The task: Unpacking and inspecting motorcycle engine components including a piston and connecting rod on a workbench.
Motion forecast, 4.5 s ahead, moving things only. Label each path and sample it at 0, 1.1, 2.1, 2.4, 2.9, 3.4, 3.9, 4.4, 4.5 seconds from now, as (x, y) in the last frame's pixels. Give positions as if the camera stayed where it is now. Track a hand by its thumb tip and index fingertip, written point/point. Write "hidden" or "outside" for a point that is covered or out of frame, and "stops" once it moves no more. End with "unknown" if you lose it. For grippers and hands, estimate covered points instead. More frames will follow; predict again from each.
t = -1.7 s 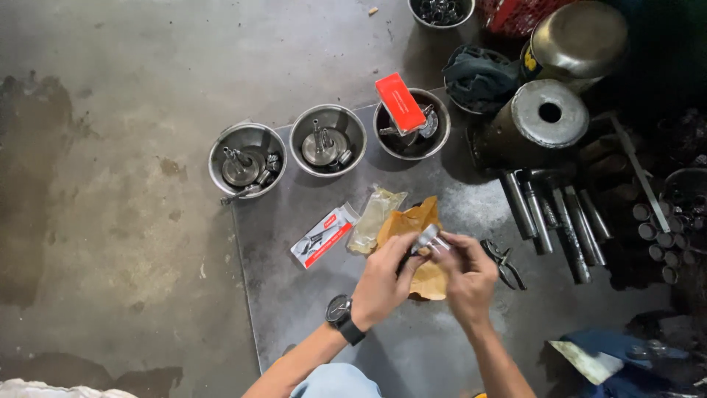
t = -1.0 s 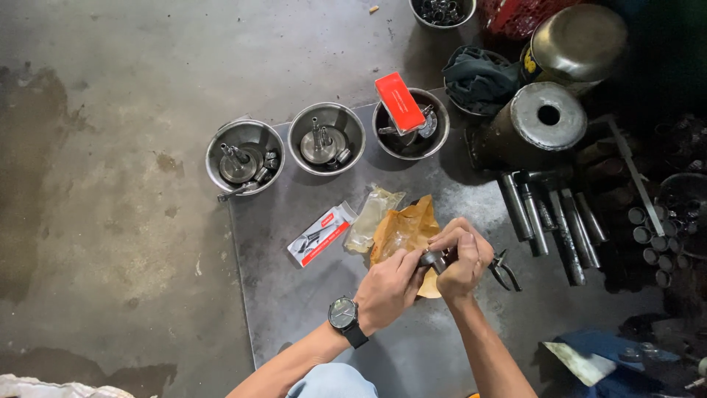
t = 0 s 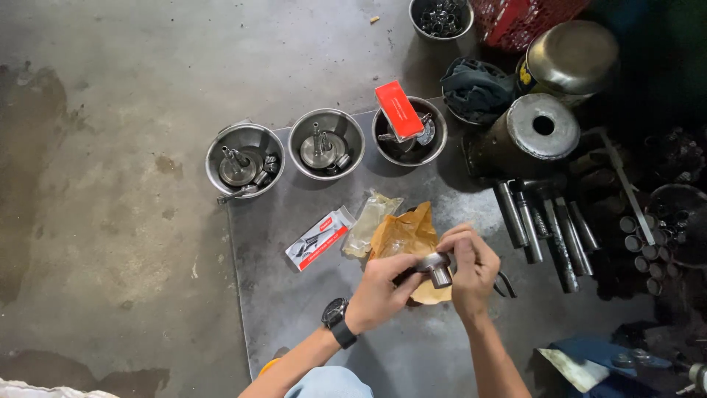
steel connecting rod: (420, 266) (417, 265) (402, 301) (455, 291) (441, 245) (407, 249) (427, 217) (446, 201) (435, 203)
short steel crank pin: (441, 276) (426, 256) (416, 284) (471, 278) (459, 235) (430, 244) (536, 165) (523, 156) (523, 156)
left hand: (420, 276)/(425, 261) (416, 276)/(423, 276) (402, 279)/(420, 307) (461, 274)/(476, 295) (431, 228)/(442, 248) (411, 235)/(415, 254) (448, 194)/(452, 209) (442, 165)/(464, 174) (428, 172)/(448, 177)
right hand: (463, 237)/(444, 251) (463, 235)/(438, 240) (433, 278)/(417, 279) (494, 274)/(463, 267) (465, 229)/(449, 226) (427, 238)/(421, 234) (528, 160)/(542, 157) (457, 196)/(463, 178) (444, 191)/(451, 173)

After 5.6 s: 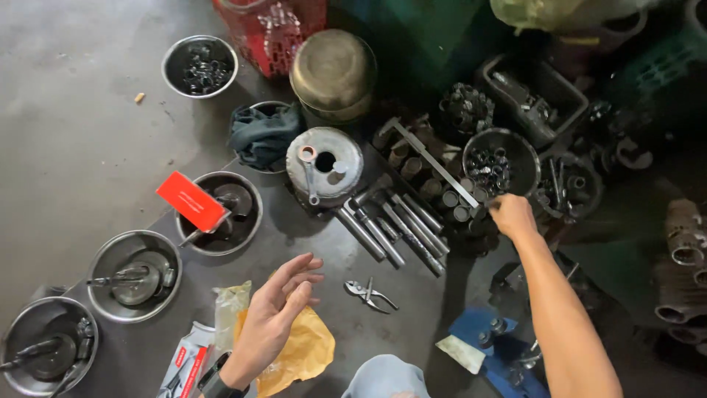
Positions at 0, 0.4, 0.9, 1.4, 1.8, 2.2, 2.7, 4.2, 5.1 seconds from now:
white and red parts box: (187, 365) (187, 365) (187, 365) (187, 365) (187, 365) (187, 365) (187, 365) (242, 327) (170, 337)
left hand: (305, 286)/(310, 256) (354, 276)/(357, 254) (412, 267)/(415, 254) (378, 273)/(382, 260) (365, 287)/(370, 275) (362, 291)/(367, 281) (344, 307)/(351, 295) (242, 337)/(213, 326) (166, 345)/(154, 346)
right hand: (491, 207)/(491, 201) (487, 211)/(494, 206) (469, 208)/(468, 204) (505, 219)/(492, 204) (492, 238)/(496, 243) (496, 235)/(488, 226) (423, 201)/(420, 182) (282, 338)/(272, 331) (285, 307)/(288, 305)

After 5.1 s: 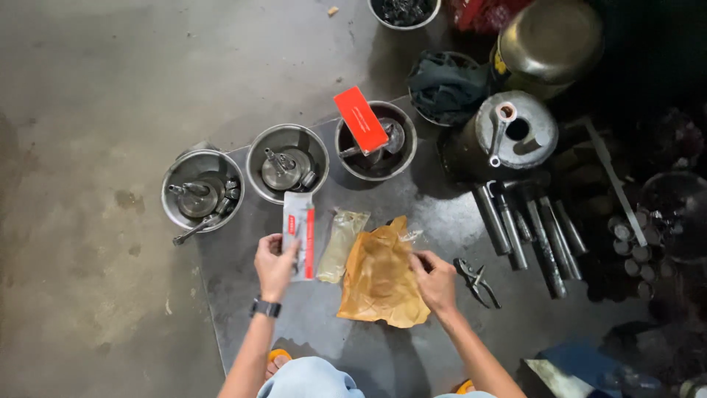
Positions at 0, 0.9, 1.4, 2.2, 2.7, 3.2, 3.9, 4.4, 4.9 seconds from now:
brown wrapping paper: (382, 276) (382, 276) (382, 276) (394, 263) (385, 257) (380, 261) (394, 260) (378, 273) (393, 287)
clear oily plastic bag: (341, 244) (340, 238) (389, 260) (386, 252) (385, 249) (371, 236) (394, 223) hidden hidden
white and red parts box: (298, 235) (286, 248) stops
small clear plastic wrapper: (410, 240) (413, 242) (439, 249) hidden hidden hidden hidden hidden hidden
left hand: (297, 240)/(285, 237) (328, 248)/(324, 248) (378, 255)/(368, 237) (372, 253)/(368, 244) (366, 237)/(368, 230) (376, 246)/(377, 240) (373, 244)/(384, 238) (381, 252)/(382, 247) (388, 269)/(396, 261)
right hand: (411, 257)/(412, 256) (413, 256)/(415, 256) (437, 263)/(436, 265) (382, 285)/(382, 280) (415, 242)/(403, 231) (389, 257)/(405, 221) (402, 253)/(401, 241) (379, 268)/(387, 247) (400, 251)/(397, 237)

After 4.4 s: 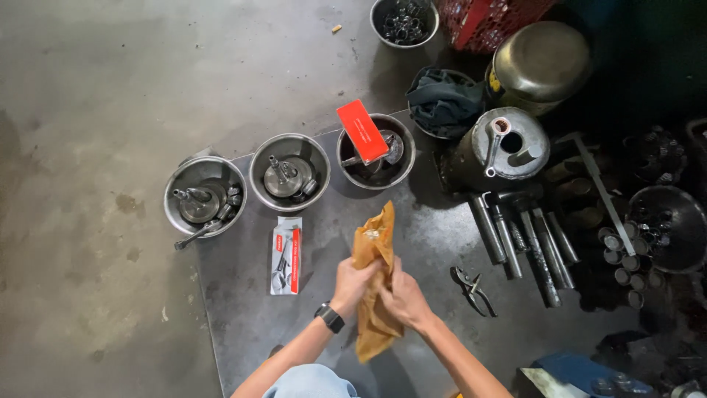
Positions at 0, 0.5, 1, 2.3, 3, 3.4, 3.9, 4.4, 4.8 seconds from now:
brown wrapping paper: (377, 282) (391, 295) (381, 289) (397, 267) (391, 266) (392, 285) (403, 279) (410, 226) (413, 250)
white and red parts box: (286, 256) (286, 256) (286, 256) (286, 256) (286, 256) (286, 256) (309, 240) (373, 259) (360, 257)
left hand: (380, 262)/(381, 257) (387, 277)/(395, 271) (383, 266)/(386, 255) (380, 265)/(386, 261) (386, 276)/(380, 263) (378, 290)/(376, 274) (318, 262)/(306, 227) (377, 278)/(378, 225) (370, 279)/(389, 240)
right hand: (378, 277)/(386, 257) (399, 260)/(396, 247) (409, 268)/(396, 248) (405, 267)/(400, 248) (396, 274)/(398, 262) (396, 297)/(387, 271) (410, 285)/(406, 274) (418, 236)/(420, 220) (412, 249)/(410, 243)

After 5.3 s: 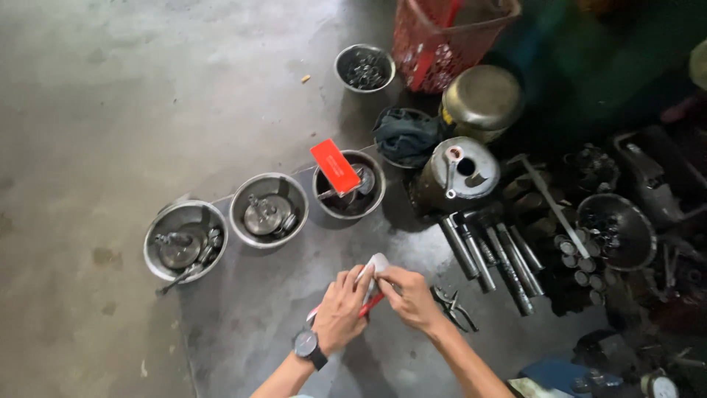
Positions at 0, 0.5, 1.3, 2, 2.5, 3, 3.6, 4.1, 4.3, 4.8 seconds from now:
white and red parts box: (353, 293) (366, 276) hidden hidden hidden hidden hidden hidden hidden hidden
shallow steel pan: (483, 97) (483, 97) (483, 97) (476, 99) (413, 184) (365, 280) (362, 268) stops
left hand: (363, 316)/(368, 263) (366, 306)/(371, 252) (357, 270)/(345, 232) unknown
right hand: (385, 278)/(383, 269) (387, 276)/(400, 244) (512, 60)/(521, 56) (495, 122)/(493, 126) (461, 207)/(457, 198) (386, 319)/(385, 313) (589, 267)/(591, 262) (609, 262)/(611, 262) (618, 252)/(622, 252) (434, 281)/(433, 269)

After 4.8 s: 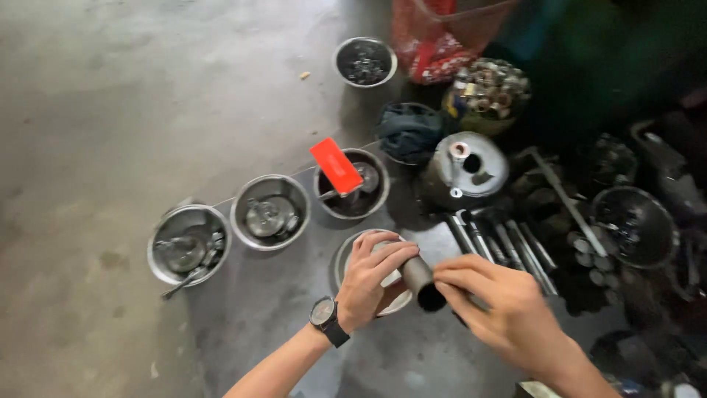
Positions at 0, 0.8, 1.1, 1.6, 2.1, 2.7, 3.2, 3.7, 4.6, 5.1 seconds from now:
dark metal tube: (421, 282) (375, 266) (354, 263) (356, 265) (360, 264) (371, 262) (378, 265) (618, 231) (617, 253) hidden
left hand: (412, 284)/(416, 247) (336, 282)/(328, 279) (340, 284)/(344, 290) (340, 284)/(344, 289) (341, 283)/(344, 289) (334, 285)/(336, 285) (346, 279)/(346, 275) (434, 271)/(432, 261) (439, 283)/(435, 271) (460, 295)/(457, 282)
right hand: (450, 288)/(449, 276) (384, 276)/(370, 255) (363, 274)/(351, 255) (361, 279)/(354, 257) (368, 276)/(359, 257) (377, 274)/(371, 253) (373, 277)/(376, 253) (611, 234)/(633, 219) (613, 255)/(621, 239) (588, 250)/(615, 241)

